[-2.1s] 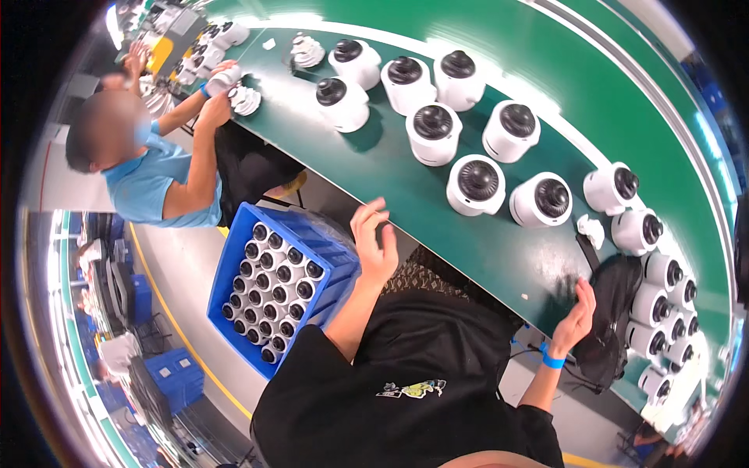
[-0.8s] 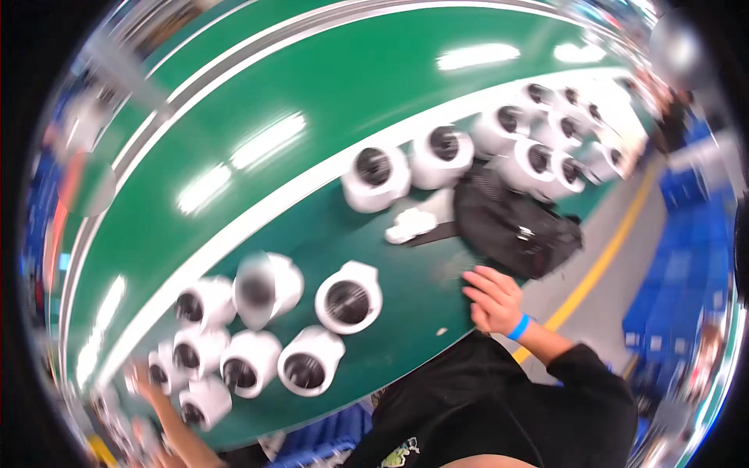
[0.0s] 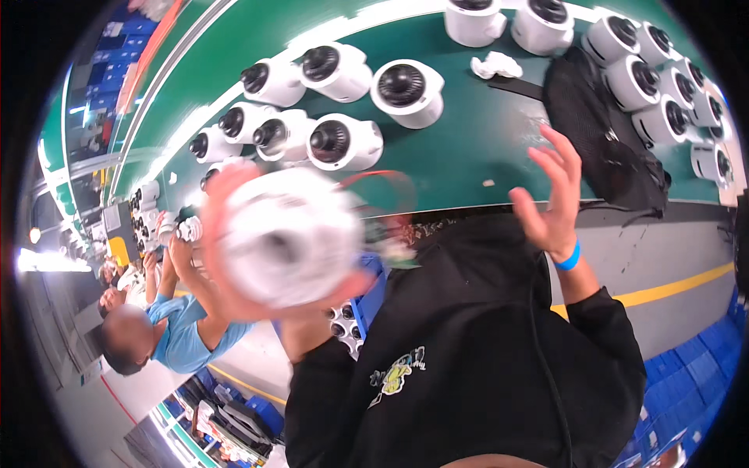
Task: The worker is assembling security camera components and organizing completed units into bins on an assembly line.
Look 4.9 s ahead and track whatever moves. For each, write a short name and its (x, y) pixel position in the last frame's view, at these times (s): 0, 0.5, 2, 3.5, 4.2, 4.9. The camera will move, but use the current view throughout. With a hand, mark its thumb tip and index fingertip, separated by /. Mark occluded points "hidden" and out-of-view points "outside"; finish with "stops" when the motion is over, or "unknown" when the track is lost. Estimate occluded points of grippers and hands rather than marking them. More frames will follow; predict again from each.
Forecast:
white motor assembly with wired circuit boards: (290, 238) (540, 163) (490, 108) (486, 118) (495, 143) (496, 138)
white camera housing with black dome: (346, 143) (346, 143) (394, 195) (413, 198) (405, 183) (407, 180)
left hand: (356, 260)/(220, 183) (564, 203)/(532, 128) (400, 228)/(365, 169) (431, 230)/(374, 181) (422, 200)/(372, 168) (410, 195)/(381, 159)
right hand: (513, 190)/(528, 148) (517, 189)/(544, 125) (527, 119)/(523, 89) (502, 131)/(485, 115) (449, 175)/(444, 163) (460, 184)/(455, 175)

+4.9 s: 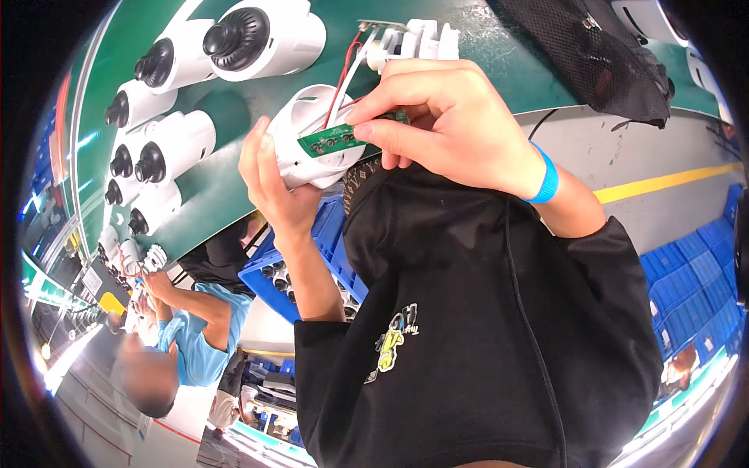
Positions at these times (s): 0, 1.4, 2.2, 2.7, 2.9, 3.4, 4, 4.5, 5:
white motor assembly with wired circuit boards: (415, 49) (417, 52) (422, 99) (417, 99) (424, 89) (423, 89) (421, 93) (398, 129) (392, 148)
white camera housing with black dome: (314, 136) (314, 138) (305, 157) (305, 151) (304, 146) (310, 143) (325, 135) (314, 142) (311, 149)
left hand: (330, 147)/(265, 130) (321, 148)/(270, 128) (293, 161)/(239, 148) (312, 156)/(250, 150) (320, 156)/(254, 140) (321, 159)/(276, 126) (371, 147)/(288, 108) (322, 146)/(266, 117) (323, 152)/(269, 123)
right hand: (369, 133)/(357, 123) (378, 152)/(373, 138) (362, 215)/(351, 196) (360, 206)/(347, 188) (360, 187)/(364, 164) (344, 178)/(340, 157) (408, 175)/(390, 150) (383, 177)/(368, 151) (394, 158)/(364, 124)

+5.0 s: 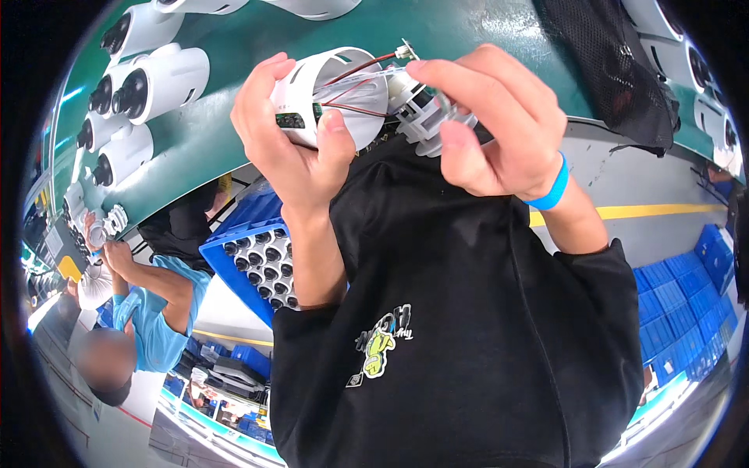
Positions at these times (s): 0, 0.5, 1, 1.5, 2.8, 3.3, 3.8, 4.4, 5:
white motor assembly with wired circuit boards: (428, 115) (414, 112) (386, 125) (349, 130) (396, 155) (404, 160) (412, 160) stops
white camera housing with black dome: (330, 99) (319, 108) (293, 116) (273, 132) (385, 221) (390, 228) stops
left hand: (345, 105)/(286, 63) (315, 117)/(266, 70) (298, 119)/(263, 79) (286, 118)/(252, 95) (347, 187)/(384, 187) (361, 202)/(385, 192) (365, 208)/(388, 196) stops
right hand: (432, 125)/(419, 75) (466, 137)/(424, 99) (430, 96)/(405, 71) (392, 61)/(356, 46) (434, 199)/(442, 193) (453, 231)/(455, 206) (473, 258)/(474, 217) (463, 276)/(470, 235) (455, 291)/(464, 256)

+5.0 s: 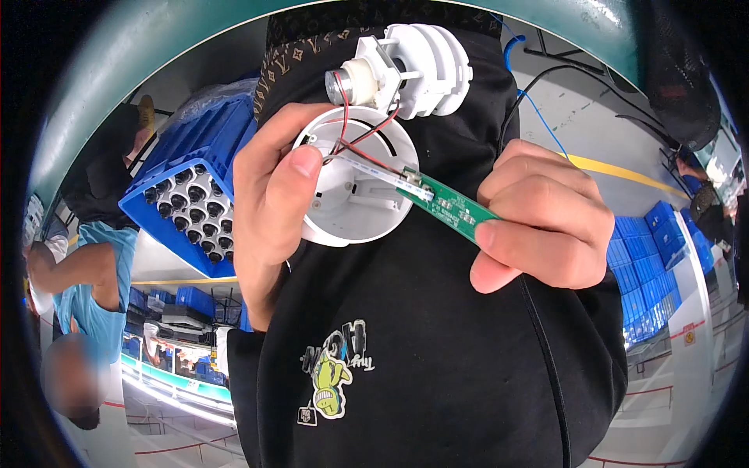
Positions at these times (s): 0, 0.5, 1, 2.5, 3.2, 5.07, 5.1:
white motor assembly with wired circuit boards: (407, 73) (416, 76) (423, 83) (426, 53) (472, 46) (551, 132) (544, 130)
white camera housing with black dome: (355, 175) (361, 178) (365, 186) (400, 181) (424, 176) (426, 103) (427, 105)
left hand: (315, 141)/(344, 117) (328, 147)/(352, 119) (348, 173)/(354, 122) (366, 182)/(363, 108) (423, 206)/(406, 97) (466, 122)/(360, 24) (463, 114)/(367, 26)
right hand: (458, 281)/(484, 235) (467, 299)/(483, 245) (449, 266)/(460, 222) (435, 181)/(414, 118) (471, 157)/(410, 123) (499, 202)/(599, 53) (500, 197)/(597, 53)

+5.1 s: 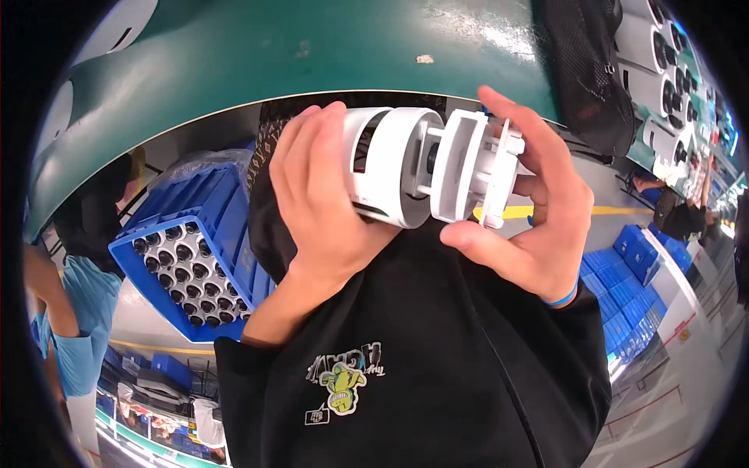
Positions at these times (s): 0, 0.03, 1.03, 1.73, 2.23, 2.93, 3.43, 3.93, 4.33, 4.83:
white motor assembly with wired circuit boards: (470, 167) (466, 168) (427, 218) (392, 255) (398, 244) (432, 220) (454, 224) (475, 228) (503, 170) (422, 99)
white camera housing with black dome: (384, 164) (386, 165) (386, 219) (374, 217) (386, 222) (422, 178) (463, 207) (464, 181) (456, 189) (384, 147)
left hand: (416, 177)/(341, 109) (413, 172)/(345, 111) (402, 247)/(363, 182) (402, 226)/(348, 190) (411, 221)/(354, 188) (423, 255)/(376, 123) (468, 273)/(449, 118) (464, 257)/(449, 120) (434, 245)/(520, 163) (424, 214)/(389, 81)
right hand: (443, 228)/(497, 101) (444, 225)/(498, 102) (401, 268)/(425, 167) (391, 305)/(373, 216) (387, 294)/(389, 198) (435, 239)/(437, 120) (509, 305)/(474, 118) (513, 228)/(462, 114) (522, 129)/(434, 136) (426, 288)/(405, 41)

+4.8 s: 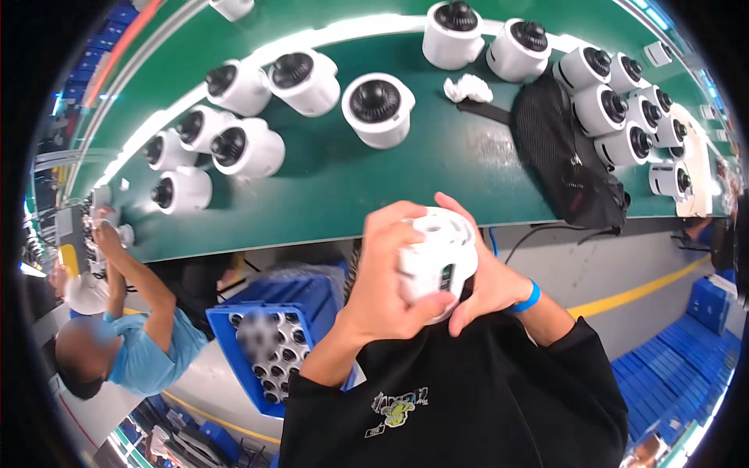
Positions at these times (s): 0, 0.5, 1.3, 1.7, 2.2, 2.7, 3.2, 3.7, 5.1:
white camera housing with black dome: (435, 263) outside outside outside stops
white camera housing with black dome: hidden outside outside outside outside outside (298, 164) (310, 157) (280, 165)
white camera housing with black dome: (623, 145) (623, 145) (623, 145) (623, 145) (623, 145) (623, 145) (623, 145) (623, 145) (632, 158)
left hand: (449, 296)/(420, 230) outside outside outside outside outside (301, 228)/(209, 139) (300, 182)/(270, 130) (359, 216)/(336, 219)
right hand: (452, 339)/(438, 196) (475, 222)/(472, 194) (474, 219)/(473, 207) (482, 212)/(481, 204) (492, 198)/(484, 197) (470, 206)/(475, 191) (473, 197)/(475, 190) (578, 222)/(585, 218) (630, 156)/(648, 155)

